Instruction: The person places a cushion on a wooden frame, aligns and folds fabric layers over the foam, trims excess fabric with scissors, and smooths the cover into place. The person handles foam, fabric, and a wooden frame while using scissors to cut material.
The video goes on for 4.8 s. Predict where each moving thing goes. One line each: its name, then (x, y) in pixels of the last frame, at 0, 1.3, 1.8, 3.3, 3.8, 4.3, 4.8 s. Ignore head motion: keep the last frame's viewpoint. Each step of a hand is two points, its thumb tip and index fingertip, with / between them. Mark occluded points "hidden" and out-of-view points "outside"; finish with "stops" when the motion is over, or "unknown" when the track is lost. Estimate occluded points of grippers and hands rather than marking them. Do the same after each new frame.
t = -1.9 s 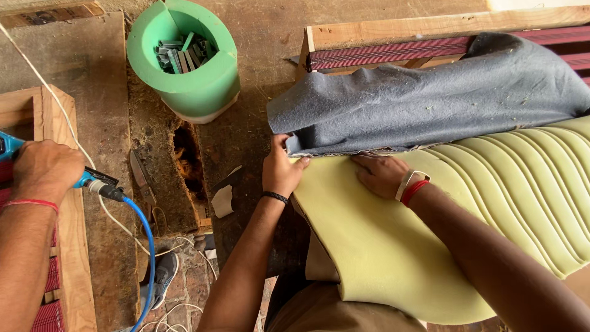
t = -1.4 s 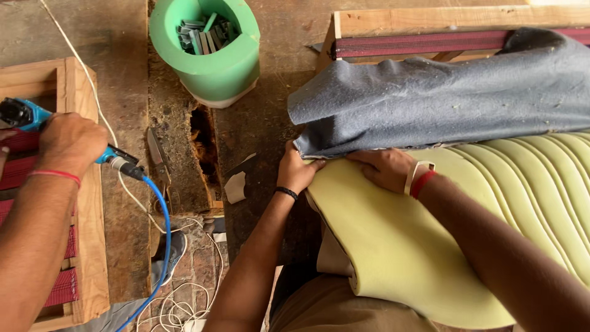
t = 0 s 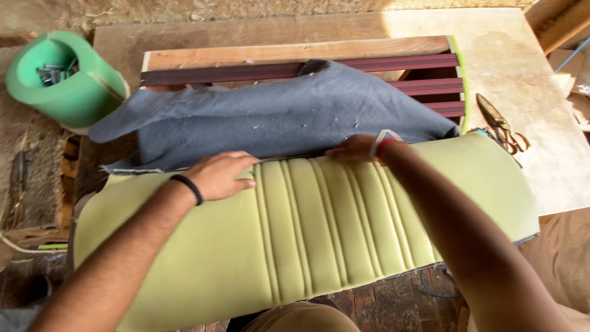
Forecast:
large metal scissors: (500, 124) (490, 131) (481, 82) (200, 292) (185, 320) (135, 292) (120, 232)
grey and brown fabric sheet: (281, 115) (298, 113) (298, 113) (175, 138) (143, 203) (126, 211) (118, 193)
yellow ribbed foam cushion cover: (309, 226) (418, 165) (345, 185) (237, 242) stops
left hand: (250, 184)/(253, 164) (452, 182)/(427, 149) (365, 171)/(348, 152) (105, 203)/(112, 192) (120, 281)/(102, 284) (112, 274)/(96, 283) (111, 289)/(97, 280)
right hand: (332, 156)/(336, 154) (479, 152)/(483, 147) (475, 104)/(474, 123) (226, 330)/(246, 328) outside (169, 314)/outside (168, 243)/(161, 280)

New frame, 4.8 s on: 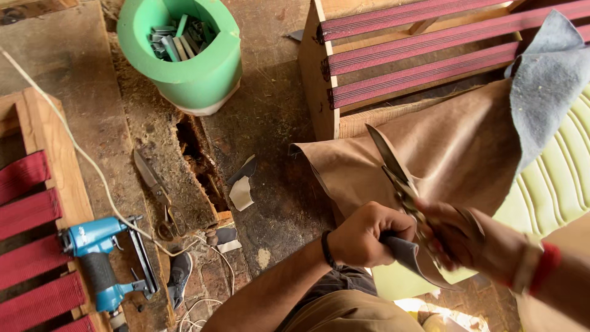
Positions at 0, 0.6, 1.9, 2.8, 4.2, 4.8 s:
large metal scissors: (407, 198) (403, 191) (400, 192) (407, 203) (425, 207) (400, 186)
grey and brown fabric sheet: (466, 152) (449, 136) (444, 142) (444, 141) (440, 147) (449, 150)
left hand: (399, 255)/(392, 250) (321, 201)/(316, 206) (343, 182)/(344, 177) (343, 185)/(345, 182) (338, 156)/(336, 156) (328, 151)/(327, 153)
right hand: (423, 201)/(436, 236) (426, 199)/(443, 229) (417, 207)/(451, 234) (423, 224)/(456, 248) (449, 223)/(483, 247) (418, 218)/(433, 224)

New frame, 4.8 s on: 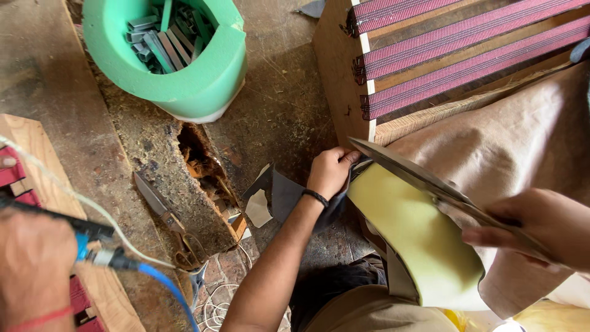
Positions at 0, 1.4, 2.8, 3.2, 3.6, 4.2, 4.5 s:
large metal scissors: (447, 196) (279, 136) (279, 136) hidden hidden hidden hidden
grey and brown fabric sheet: (516, 157) (527, 91) (468, 104) (436, 98) (447, 109) (449, 105) (462, 87)
left hand: (356, 149)/(353, 150) (316, 131)/(308, 133) (339, 173)/(338, 147) (533, 21)/outside outside (584, 35)/(589, 30) (567, 53)/(555, 53)
right hand: (471, 237)/(489, 242) (390, 133)/(373, 122) outside outside outside outside outside/(583, 40)

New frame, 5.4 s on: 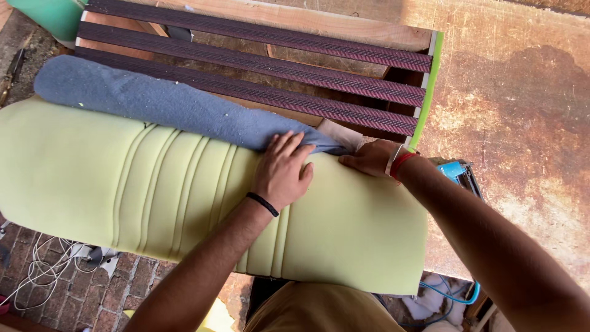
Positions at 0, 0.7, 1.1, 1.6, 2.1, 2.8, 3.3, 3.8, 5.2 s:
grey and brown fabric sheet: (194, 111) (193, 94) (182, 101) (180, 102) (223, 103) (192, 112) (182, 114) (186, 113) (180, 114)
left hand: (310, 166)/(310, 146) (326, 187)/(324, 183) (313, 167)/(316, 163) (292, 139)/(285, 135) (295, 96)/(292, 87) (296, 148)/(300, 147) (312, 158)/(308, 158) (322, 156)/(340, 139) (330, 167)/(330, 166)
right hand: (342, 161)/(354, 167) (322, 127)/(325, 112) (318, 159)/(321, 150) (335, 141)/(334, 125) (399, 117)/(413, 103) (342, 151)/(332, 145) (327, 163)/(326, 161) (362, 170)/(352, 150) (346, 175)/(358, 154)

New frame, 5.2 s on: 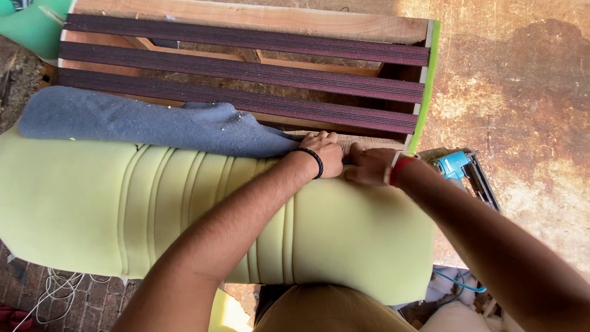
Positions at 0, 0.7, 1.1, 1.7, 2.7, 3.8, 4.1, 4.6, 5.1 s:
grey and brown fabric sheet: (175, 127) (175, 127) (172, 127) (155, 132) (156, 142) (151, 135) (155, 137) (154, 133) (151, 129)
left hand: (335, 167)/(334, 164) (333, 166)/(331, 161) (339, 166)/(331, 161) (349, 166)/(344, 160) (372, 181)/(367, 189) (359, 161)/(357, 158) (361, 157)/(359, 154) (354, 134)/(350, 131) (345, 141)/(340, 135)
right hand: (351, 173)/(362, 150) (353, 172)/(356, 156) (344, 168)/(347, 159) (359, 184)/(362, 170) (344, 189)/(366, 198) (332, 187)/(339, 187) (353, 181)/(355, 180) (341, 185)/(350, 174) (336, 181)/(344, 167)

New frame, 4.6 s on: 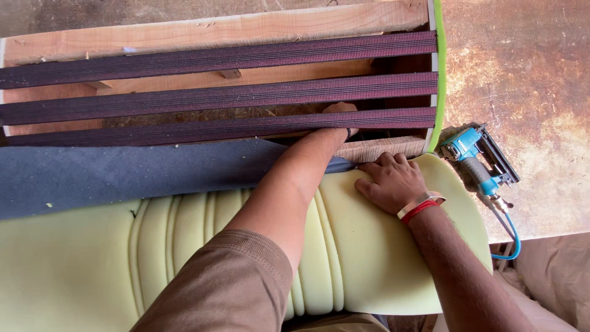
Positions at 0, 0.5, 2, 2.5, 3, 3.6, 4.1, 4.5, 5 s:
grey and brown fabric sheet: (138, 173) (135, 172) (139, 153) (139, 152) (138, 159) (142, 151) (138, 160) (143, 150) (142, 147)
left hand: (354, 124)/(348, 120) (346, 134)/(339, 127) (336, 133)/(333, 126) (280, 167)/(278, 159) (286, 154)/(279, 149) (287, 167)/(276, 172) (285, 169)/(280, 162) (268, 171)/(261, 166) (267, 169)/(260, 168)
right hand: (360, 185)/(365, 169) (355, 182)/(357, 164) (342, 159)/(329, 146) (323, 123)/(297, 132) (309, 126)/(302, 129) (305, 125)/(302, 126) (297, 120)/(296, 118) (280, 107)/(279, 101) (273, 133)/(269, 125)

